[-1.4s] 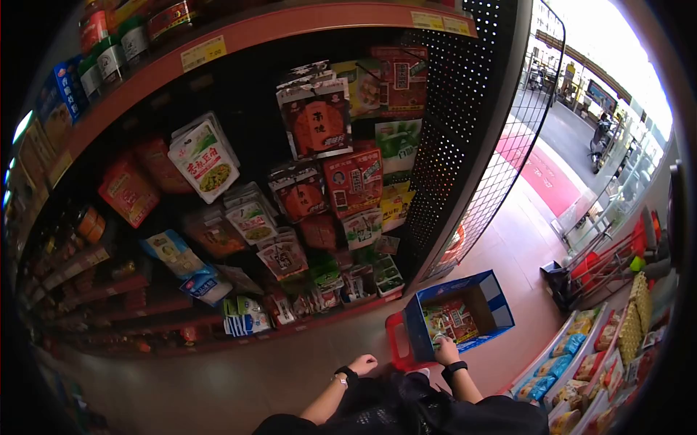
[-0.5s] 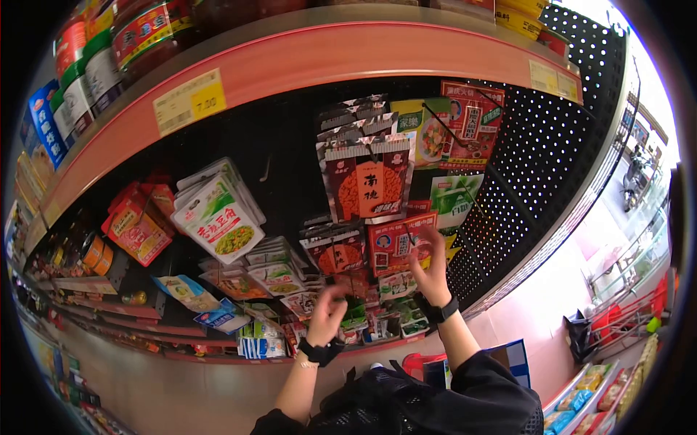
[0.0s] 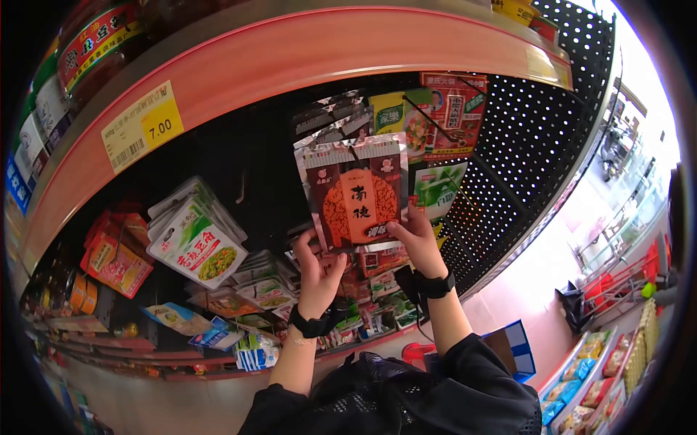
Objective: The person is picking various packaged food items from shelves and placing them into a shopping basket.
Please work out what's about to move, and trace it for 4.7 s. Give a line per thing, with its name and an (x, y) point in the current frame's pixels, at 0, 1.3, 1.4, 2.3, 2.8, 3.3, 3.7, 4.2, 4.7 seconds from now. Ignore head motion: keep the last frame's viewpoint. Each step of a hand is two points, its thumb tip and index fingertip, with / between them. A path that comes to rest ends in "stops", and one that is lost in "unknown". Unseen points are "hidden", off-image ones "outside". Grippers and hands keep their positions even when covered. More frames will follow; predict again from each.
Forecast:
dark red seasoning packets: (357, 196) (410, 346) (418, 358) (501, 371) (460, 369) (465, 375) stops
left hand: (343, 250)/(323, 229) (384, 359)/(390, 354) (392, 362)/(396, 360) (436, 378)/(436, 378) (411, 377)/(411, 377) (389, 364)/(390, 364) (347, 277)/(348, 263) (315, 234)/(310, 214) (344, 228)/(340, 207)
right hand: (389, 223)/(388, 203) (419, 362)/(419, 352) (426, 373)/(428, 363) (497, 374)/(503, 372) (453, 374)/(458, 370) (479, 350)/(476, 351) (512, 333)/(508, 334) (452, 289)/(451, 279) (388, 238)/(394, 210)

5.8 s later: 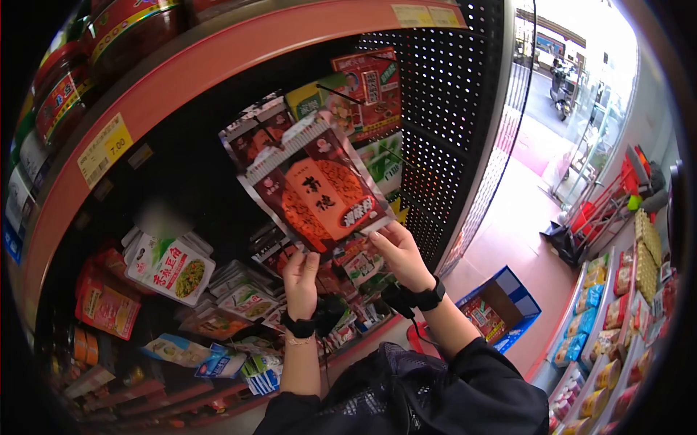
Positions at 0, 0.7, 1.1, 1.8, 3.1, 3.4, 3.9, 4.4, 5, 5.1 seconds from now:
dark red seasoning packets: (318, 189) (397, 213) (508, 251) (487, 319) hidden hidden hidden hidden hidden hidden
dark red seasoning packets: (259, 136) (259, 136) (259, 136) (259, 136) (259, 136) (259, 136) (269, 154) (279, 168) (310, 196) (320, 196)
left hand: (308, 247)/(313, 243) (381, 251)/(387, 251) (469, 282)/(473, 278) (440, 339)/(450, 319) (275, 226)/(277, 220) (253, 203)/(238, 194) (265, 202)/(262, 195) (266, 222)/(265, 215) (300, 249)/(295, 242) (306, 252)/(301, 243)
right hand: (370, 231)/(361, 223) (438, 250)/(432, 231) (520, 282)/(517, 275) (488, 325)/(490, 326) (469, 243)/(463, 243) (379, 233)/(371, 228) (330, 222)/(322, 208) (332, 196)/(326, 190) (366, 225)/(358, 205) (374, 229)/(365, 209)

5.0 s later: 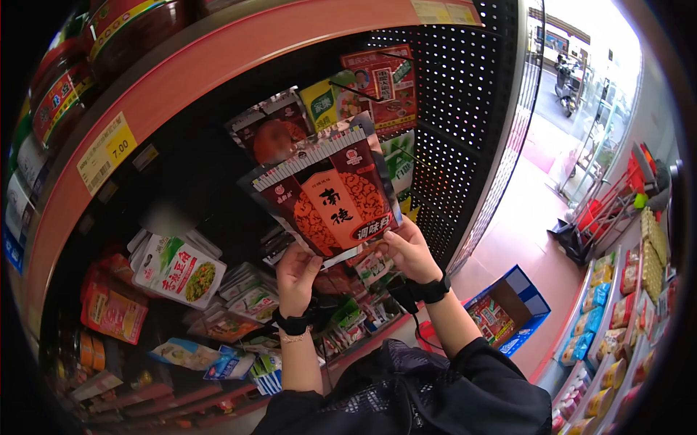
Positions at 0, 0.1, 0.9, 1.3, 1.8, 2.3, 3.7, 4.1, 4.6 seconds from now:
dark red seasoning packets: (330, 199) (340, 199) (522, 280) (508, 324) (473, 330) hidden hidden hidden hidden
dark red seasoning packets: (270, 130) (270, 130) (270, 130) (270, 130) (270, 130) (270, 130) (290, 152) (308, 169) (358, 216)
left hand: (319, 254)/(314, 246) (325, 257)/(320, 247) (488, 290)/(485, 291) (459, 330)/(461, 320) (443, 326)/(443, 320) (366, 265)/(373, 261) (274, 191)/(284, 190) (288, 228)/(297, 228) (362, 258)/(365, 246)
right hand: (388, 230)/(379, 209) (396, 234)/(386, 213) (536, 305)/(538, 303) (515, 334)/(519, 332) (479, 335)/(475, 335) (470, 262)/(467, 264) (324, 195)/(314, 180) (346, 203)/(341, 194) (406, 236)/(403, 212)

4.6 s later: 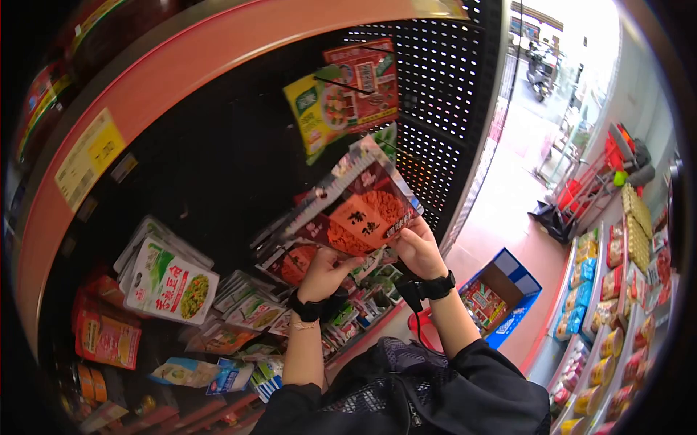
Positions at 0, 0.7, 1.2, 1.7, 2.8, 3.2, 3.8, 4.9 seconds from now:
dark red seasoning packets: (351, 212) (509, 245) (436, 241) (344, 271) (323, 177) (317, 175) (260, 150) (266, 144)
left hand: (362, 254)/(363, 242) (493, 278)/(495, 272) (432, 271)/(427, 268) (354, 301)/(347, 290) (332, 239)/(329, 225) (320, 227)/(321, 223) (270, 202)/(263, 186) (406, 245)/(410, 242)
right hand: (404, 227)/(398, 204) (529, 274)/(536, 255) (465, 256)/(466, 243) (382, 272)/(374, 264) (387, 203)/(372, 198) (374, 194)/(364, 193) (340, 184)/(321, 186) (471, 339)/(472, 329)

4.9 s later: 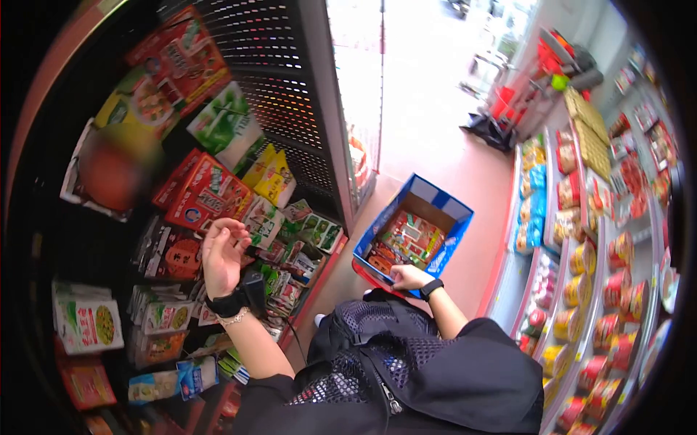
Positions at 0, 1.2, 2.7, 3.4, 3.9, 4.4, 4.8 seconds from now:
white and green spicy bean packets: (89, 323) (89, 323) (89, 325) (98, 331) (95, 342) (103, 341) (115, 359)
left hand: (225, 226)/(232, 220) (182, 408)/(182, 404) (109, 352)/(92, 349) (109, 359)/(101, 351) (110, 373)/(101, 363) (112, 365)/(105, 357) (120, 367)/(107, 358)
right hand: (393, 288)/(393, 276) (381, 297)/(391, 277) (120, 336)/(92, 304) (120, 339)/(110, 317) (115, 355)/(105, 333) (117, 350)/(106, 327) (129, 356)/(123, 344)

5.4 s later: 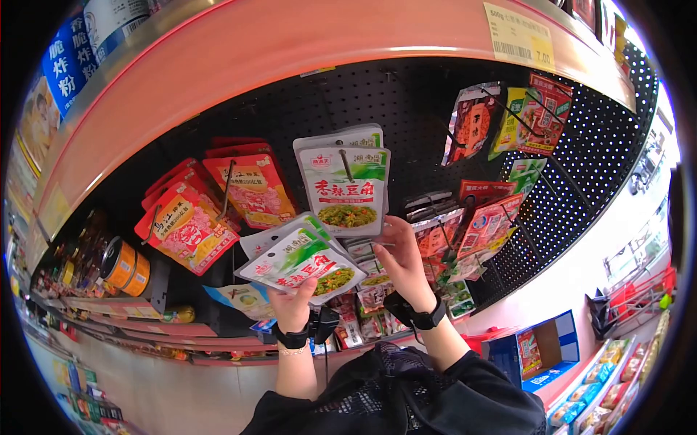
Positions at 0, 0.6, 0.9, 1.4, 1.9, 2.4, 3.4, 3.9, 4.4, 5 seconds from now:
white and green spicy bean packets: (303, 264) (326, 278) (331, 284) (335, 293) (336, 280) (381, 306) (549, 329) (543, 361) (519, 356) (527, 365)
left hand: (315, 280)/(290, 253) (337, 296)/(320, 262) (342, 305)/(323, 268) (347, 310)/(333, 276) (344, 300)/(324, 268) (357, 326)/(329, 268) (532, 344)/(534, 338) (508, 350)/(509, 348) (489, 353)/(491, 350) (482, 355)/(485, 354)
right hand: (376, 245)/(386, 217) (388, 274)/(381, 245) (389, 281)/(382, 259) (394, 288)/(385, 267) (397, 295)/(383, 280) (397, 333)/(412, 310) (553, 355)/(553, 345) (549, 366)/(549, 358) (525, 362)/(524, 358) (532, 350)/(529, 348)

